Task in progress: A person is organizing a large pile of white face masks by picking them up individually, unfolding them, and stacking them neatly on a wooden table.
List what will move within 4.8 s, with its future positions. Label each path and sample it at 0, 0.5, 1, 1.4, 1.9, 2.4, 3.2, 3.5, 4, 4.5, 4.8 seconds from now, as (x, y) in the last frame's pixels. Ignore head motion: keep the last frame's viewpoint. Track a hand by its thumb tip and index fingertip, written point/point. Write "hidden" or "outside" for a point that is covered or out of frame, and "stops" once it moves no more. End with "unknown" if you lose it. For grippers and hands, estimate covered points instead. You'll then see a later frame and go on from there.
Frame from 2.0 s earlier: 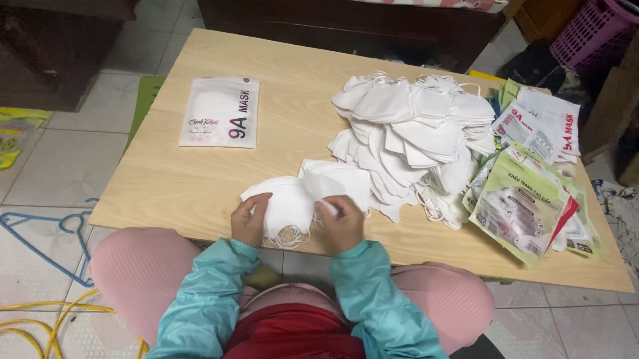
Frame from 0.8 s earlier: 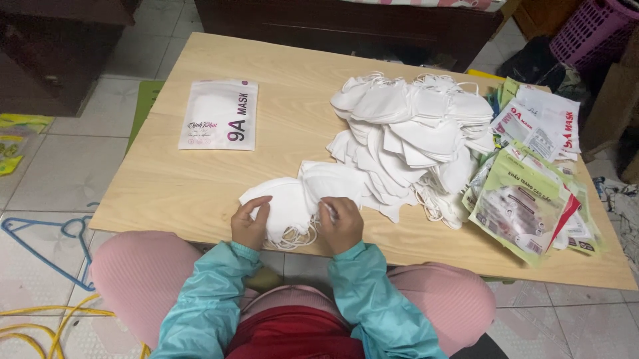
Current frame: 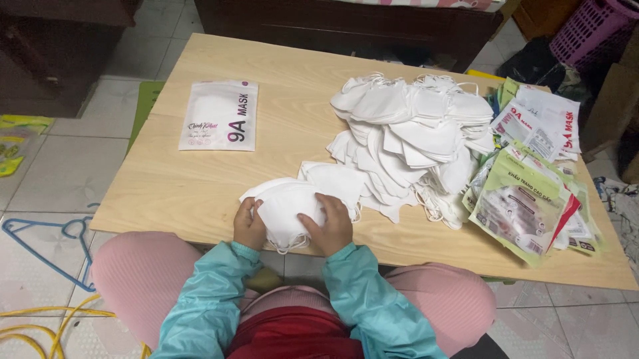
white face mask: hidden hidden (336, 184) (328, 185) (285, 206) hidden hidden hidden hidden hidden hidden
white face mask: hidden hidden hidden hidden (337, 184) (335, 188) (290, 206) (286, 207) hidden hidden hidden
white face mask: hidden hidden hidden hidden hidden hidden (336, 189) (335, 192) (326, 187) (290, 206) (279, 201)
left hand: (256, 200)/(266, 204) (254, 200)/(263, 205) (274, 204)/(261, 192) (268, 205)/(267, 194) (272, 206)/(266, 198) (268, 207)/(258, 185) (268, 208)/(263, 199) (268, 208)/(262, 188) (267, 209)/(271, 200) (268, 207)/(267, 204) (255, 207)/(254, 199)
right hand: (300, 216)/(318, 194) (317, 207)/(325, 197) (308, 209)/(313, 202) (350, 193)/(353, 188) (321, 209)/(319, 195) (336, 204)/(340, 194) (293, 224)/(292, 215) (330, 213)/(333, 196) (343, 198)/(342, 190) (304, 216)/(305, 204) (330, 216)/(331, 199)

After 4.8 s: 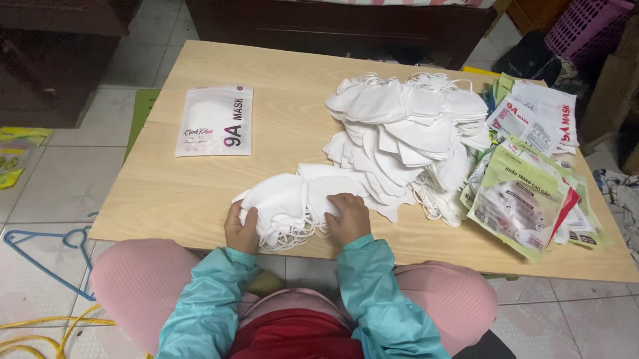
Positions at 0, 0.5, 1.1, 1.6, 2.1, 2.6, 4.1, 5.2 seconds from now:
white face mask: (332, 193) (332, 188) (294, 203) (294, 205) (302, 195) (294, 202) (284, 202) hidden
left hand: (253, 209)/(251, 200) (257, 212)/(262, 200) (267, 208)/(268, 203) (270, 210)/(271, 208) (275, 211)/(271, 208) (271, 210)/(270, 209) (265, 210)/(257, 194) (251, 204)/(257, 202)
right hand: (328, 215)/(329, 198) (340, 200)/(341, 195) (301, 216)/(297, 213) (301, 219)/(298, 215) (316, 207)/(317, 203) (301, 213)/(297, 210) (376, 184)/(381, 177) (304, 212)/(296, 204)

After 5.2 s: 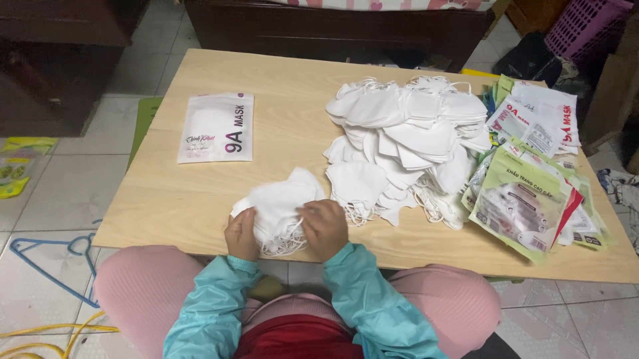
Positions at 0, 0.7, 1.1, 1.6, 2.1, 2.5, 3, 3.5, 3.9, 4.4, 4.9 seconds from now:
stack of white face masks: (275, 210) (258, 205) (270, 210) (278, 215) (283, 217) (283, 217) (291, 218) (290, 216) stops
white face mask: (306, 184) (304, 189) (305, 179) (282, 209) hidden hidden hidden hidden hidden hidden hidden
white face mask: (356, 183) (356, 183) (356, 183) (356, 183) (353, 187) (352, 185) (310, 202) (289, 208) hidden hidden hidden
white face mask: hidden hidden hidden hidden hidden hidden (354, 181) (334, 188) (300, 206) (299, 205) hidden
white face mask: hidden hidden hidden hidden hidden hidden hidden hidden (355, 183) (350, 187) (343, 190)
left hand: (251, 210)/(256, 207) (233, 208)/(233, 204) (252, 209)/(244, 206) (262, 212)/(255, 208) (268, 214)/(258, 199) (268, 217)/(271, 210) (274, 206)/(280, 203) (273, 204)/(279, 207) (279, 206)/(280, 211) (282, 204)/(279, 207) (271, 211)/(249, 186)
right hand: (303, 216)/(295, 209) (304, 213)/(306, 208) (325, 201)/(324, 194) (336, 204)/(333, 193) (370, 191)/(383, 176) (377, 185)/(378, 178) (340, 196)/(346, 190) (361, 190)/(366, 188) (331, 201)/(332, 197) (369, 191)/(378, 182) (382, 185)/(385, 182)

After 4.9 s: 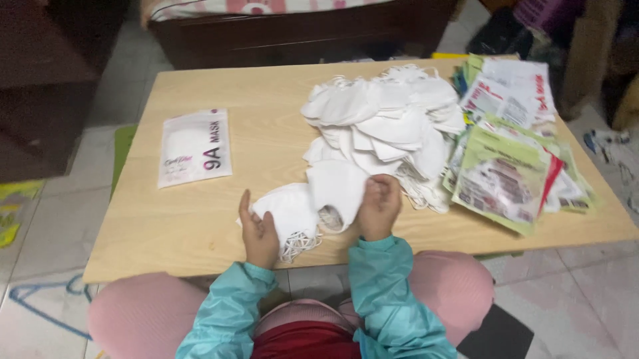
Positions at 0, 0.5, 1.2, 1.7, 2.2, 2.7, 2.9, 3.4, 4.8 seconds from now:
stack of white face masks: (288, 215) (321, 206) (310, 209) (303, 211) (310, 212) (305, 211) (301, 210) (315, 211) (305, 223)
white face mask: (336, 189) (309, 199) (299, 205) hidden hidden hidden hidden hidden hidden
white face mask: hidden hidden (341, 183) (351, 177) (319, 205) (312, 212) (303, 211) hidden hidden
white face mask: hidden hidden hidden hidden hidden (344, 180) (343, 190) (312, 204) hidden
left hand: (266, 216)/(242, 193) (294, 204)/(276, 182) (283, 209)/(288, 199) (283, 210)/(287, 201) (275, 195)/(286, 199) (277, 203)/(283, 200) (273, 202)/(279, 199) (274, 201)/(276, 184) (260, 198)/(285, 197)
right hand: (375, 182)/(377, 179) (334, 194)/(336, 190) (361, 189)/(362, 183) (383, 179)/(388, 174) (346, 188)/(347, 184) (337, 193)/(338, 190) (372, 184)/(376, 179) (343, 190)/(347, 185) (331, 191)/(335, 184)

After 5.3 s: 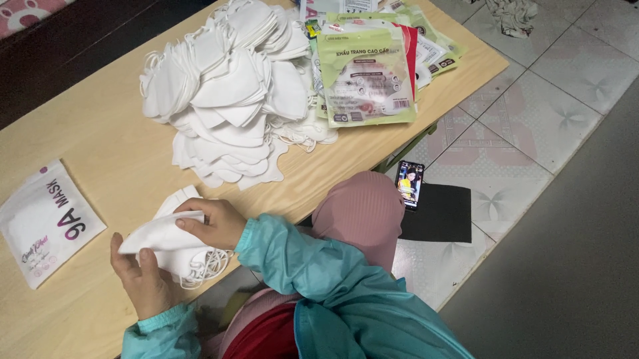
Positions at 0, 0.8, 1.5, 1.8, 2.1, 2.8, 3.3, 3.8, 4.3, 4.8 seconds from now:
stack of white face masks: (188, 244) (190, 226) (187, 202) stops
small bunch of white face masks: (162, 233) (83, 276) (147, 257) (143, 258) (143, 264) (155, 258) (149, 257) (139, 266) (152, 258) (152, 260)
white face mask: hidden hidden (191, 201) (185, 201) (167, 220) (156, 254) hidden hidden hidden hidden
white face mask: hidden hidden hidden hidden hidden (203, 199) (199, 199) (166, 221) (154, 254) hidden
left hand: (147, 252)/(123, 235) (63, 299)/(46, 289) (120, 278)/(108, 261) (112, 278)/(103, 267) (96, 285)/(111, 261) (125, 280)/(111, 264) (122, 280)/(116, 266) (89, 283)/(108, 266) (116, 277)/(110, 270) (117, 283)/(113, 270)
right hand: (183, 224)/(177, 215) (196, 269)/(167, 244) (212, 201)/(213, 169) (209, 194)/(211, 188) (195, 215)/(196, 212) (227, 192)/(234, 159) (224, 196)/(228, 165) (194, 212)/(192, 187) (205, 199)/(214, 179) (214, 202)/(216, 175)

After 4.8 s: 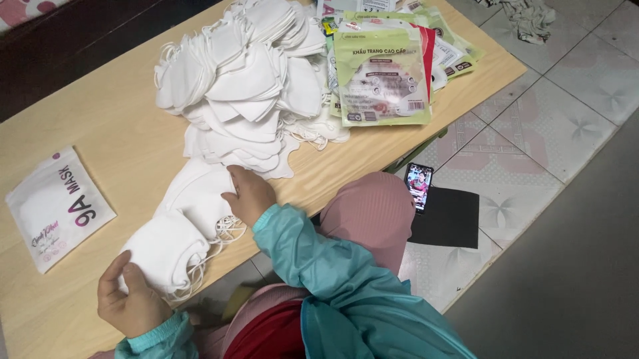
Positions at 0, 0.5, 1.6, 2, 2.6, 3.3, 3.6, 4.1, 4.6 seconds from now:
small bunch of white face masks: (165, 250) (166, 250) (176, 251) (165, 250) (160, 253) (160, 252) (161, 252) (167, 249) (191, 238)
white face mask: (207, 194) (209, 200) (178, 242) (165, 245) hidden hidden hidden hidden hidden
white face mask: hidden hidden hidden (208, 197) (185, 197) (162, 246) hidden hidden hidden
white face mask: hidden hidden hidden hidden hidden (209, 195) (198, 194) (169, 228) (190, 227)
left hand: (131, 271)/(128, 258) (132, 272)/(129, 258) (154, 258)/(142, 249) (138, 268)/(125, 256) (128, 266)/(125, 259) (138, 269)/(97, 259) (141, 269)/(135, 259) (155, 259)/(150, 256) (158, 258)/(150, 256)
right hand: (227, 196)/(230, 169) (224, 198)/(231, 181) (199, 225)/(198, 211) (228, 196)/(230, 174) (220, 190)/(221, 184) (228, 195)/(231, 172) (218, 191)/(211, 181) (195, 236)/(182, 223) outside/(260, 355)

